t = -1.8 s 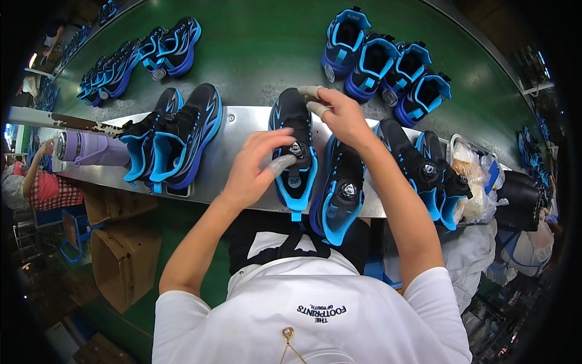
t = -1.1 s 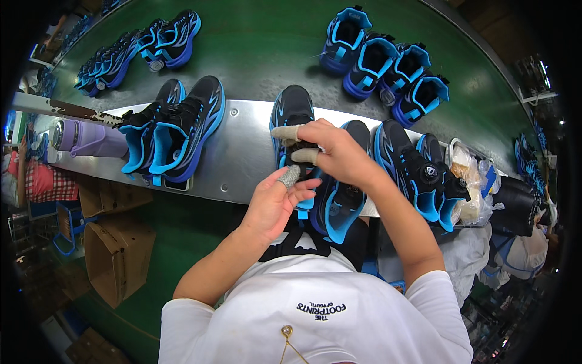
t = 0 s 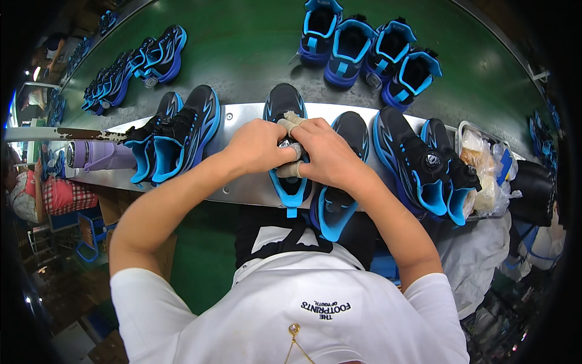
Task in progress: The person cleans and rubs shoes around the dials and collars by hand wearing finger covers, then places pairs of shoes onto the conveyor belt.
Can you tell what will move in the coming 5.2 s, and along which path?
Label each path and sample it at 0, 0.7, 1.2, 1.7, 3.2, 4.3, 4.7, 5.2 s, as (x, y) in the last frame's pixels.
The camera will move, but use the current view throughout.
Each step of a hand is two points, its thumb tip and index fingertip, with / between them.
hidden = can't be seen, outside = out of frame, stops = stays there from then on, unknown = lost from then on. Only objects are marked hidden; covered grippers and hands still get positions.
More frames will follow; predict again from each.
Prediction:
black and blue dial sneaker: (287, 147) (286, 147) (289, 147) (292, 145) (178, 32) stops
black and blue dial sneaker: (339, 182) (339, 182) (340, 177) (346, 167) (229, 6) stops
black and blue dial sneaker: (318, 30) (318, 30) (318, 30) (318, 30) (294, 136) (298, 156) (300, 156) (295, 154)
black and blue dial sneaker: (348, 52) (348, 52) (348, 52) (348, 52) (342, 141) (350, 155) (349, 153) (346, 150)
left hand: (288, 156)/(277, 149) (288, 156)/(285, 133) (287, 162)/(295, 138) (319, 219)/(331, 203) (289, 197)/(294, 184) (270, 173)/(288, 157) (272, 174)/(298, 164) (291, 180)/(299, 168)
right hand: (292, 173)/(289, 131) (318, 135)/(311, 120) (360, 155)/(352, 143) (355, 160)/(355, 141) (330, 197)/(320, 186) (343, 173)/(328, 153) (327, 173)/(322, 162) (329, 175)/(320, 159)

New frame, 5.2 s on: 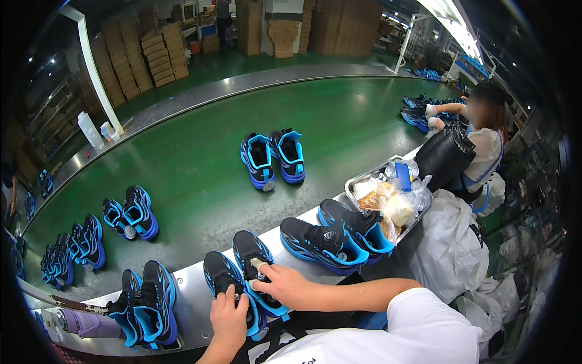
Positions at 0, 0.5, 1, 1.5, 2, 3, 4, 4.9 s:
left hand: (244, 309)/(245, 298) (233, 304)/(235, 285) (238, 315)/(248, 299) (241, 315)/(247, 302) (245, 298)/(240, 289) (234, 307)/(230, 292) (270, 290)/(274, 281) (274, 293)/(278, 285)
right hand: (268, 291)/(255, 285) (265, 284)/(248, 269) (272, 300)/(265, 294) (270, 302)/(249, 281) (267, 287)/(249, 278) (258, 283)/(245, 272) (266, 283)/(242, 268) (264, 287)/(242, 269)

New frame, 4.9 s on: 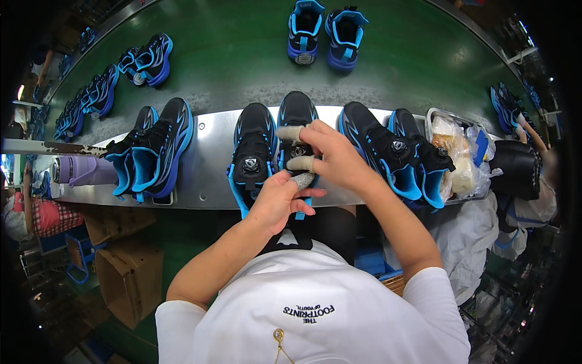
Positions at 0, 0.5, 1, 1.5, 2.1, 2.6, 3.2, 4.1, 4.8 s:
black and blue dial sneaker: (252, 159) (252, 159) (252, 159) (252, 159) (258, 166) (257, 167) (254, 173) (255, 168) (250, 167)
left hand: (304, 177)/(312, 171) (306, 178)/(315, 171) (304, 177)/(313, 169) (300, 176)/(310, 169) (254, 178)/(259, 156) (252, 178)/(258, 157) (253, 185)/(252, 161) (267, 179)/(252, 158) (260, 180)/(262, 165)
right hand: (298, 165)/(282, 133) (300, 169)/(285, 149) (298, 164)/(287, 141) (291, 163)/(286, 137) (249, 123)/(249, 103) (244, 131)/(241, 108) (239, 133)/(236, 112) (252, 125)/(245, 106) (253, 124)/(247, 105)

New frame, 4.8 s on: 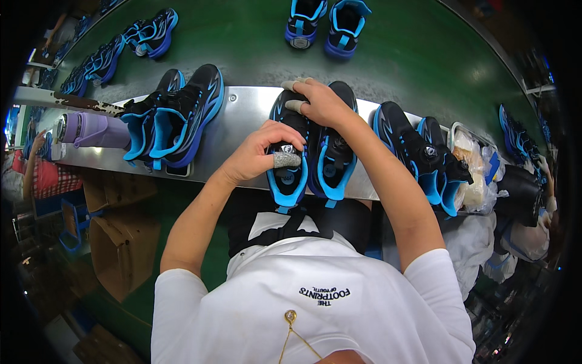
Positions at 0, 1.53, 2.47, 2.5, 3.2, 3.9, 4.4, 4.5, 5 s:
black and blue dial sneaker: (288, 148) (224, 102) (146, 30) stops
black and blue dial sneaker: (335, 146) (268, 59) (226, 13) stops
black and blue dial sneaker: (305, 20) (305, 20) (300, 96) (297, 106) (291, 132) (289, 135) (290, 133) (290, 132) (295, 128)
black and blue dial sneaker: (346, 27) (346, 27) (341, 43) (338, 43) (349, 130) (341, 156) (338, 157) (338, 156) (342, 153)
left hand: (293, 162)/(297, 147) (243, 53)/(243, 59) (301, 151)/(300, 139) (300, 160)/(299, 149) (277, 171)/(278, 140) (273, 158)/(289, 151) (283, 155)/(298, 137) (284, 155)/(300, 140) (280, 153)/(296, 129)
right hand: (289, 106)/(283, 85) (389, 120)/(381, 114) (351, 92)/(339, 82) (354, 94)/(342, 84) (335, 191)/(322, 164) (325, 171)/(318, 146) (322, 167)/(316, 138) (320, 164)/(317, 138) (334, 177)/(323, 154)

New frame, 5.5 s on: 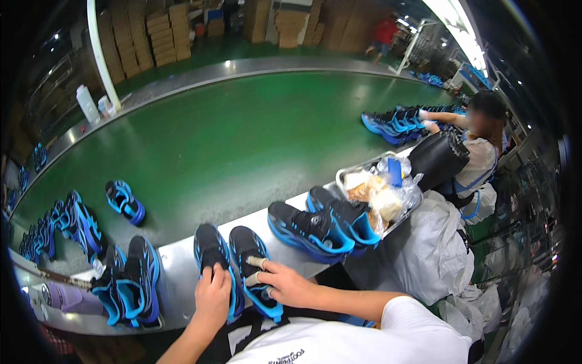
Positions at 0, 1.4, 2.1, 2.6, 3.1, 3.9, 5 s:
black and blue dial sneaker: (255, 272) (245, 283) (244, 281) (243, 283) (237, 283) (253, 274) (267, 273)
left hand: (224, 286)/(227, 272) (222, 280)/(231, 265) (221, 276)/(220, 258) (225, 277)/(225, 259) (223, 274)/(219, 258) (268, 285)/(274, 276) (272, 289)/(277, 278)
right hand: (269, 289)/(246, 282) (267, 276)/(255, 268) (261, 275)/(246, 265) (257, 289)/(246, 275) (256, 282)/(241, 268) (263, 276)/(242, 259) (263, 283)/(249, 268)

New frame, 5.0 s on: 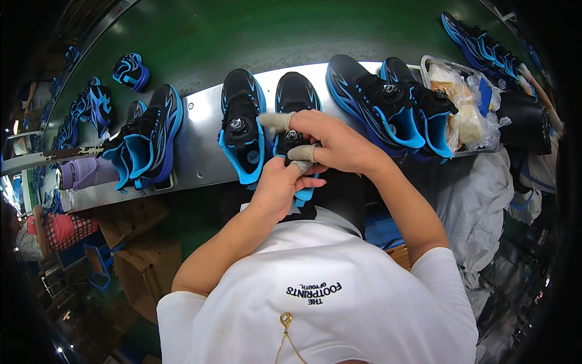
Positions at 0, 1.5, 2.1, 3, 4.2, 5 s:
left hand: (303, 165)/(314, 154) (304, 163)/(314, 159) (297, 159)/(308, 157) (302, 165)/(314, 164) (242, 137)/(244, 109) (246, 139)/(246, 107)
right hand: (294, 154)/(280, 131) (296, 153)/(282, 130) (295, 129)/(285, 110) (299, 152)/(279, 136) (255, 84)/(251, 73) (256, 89)/(250, 75)

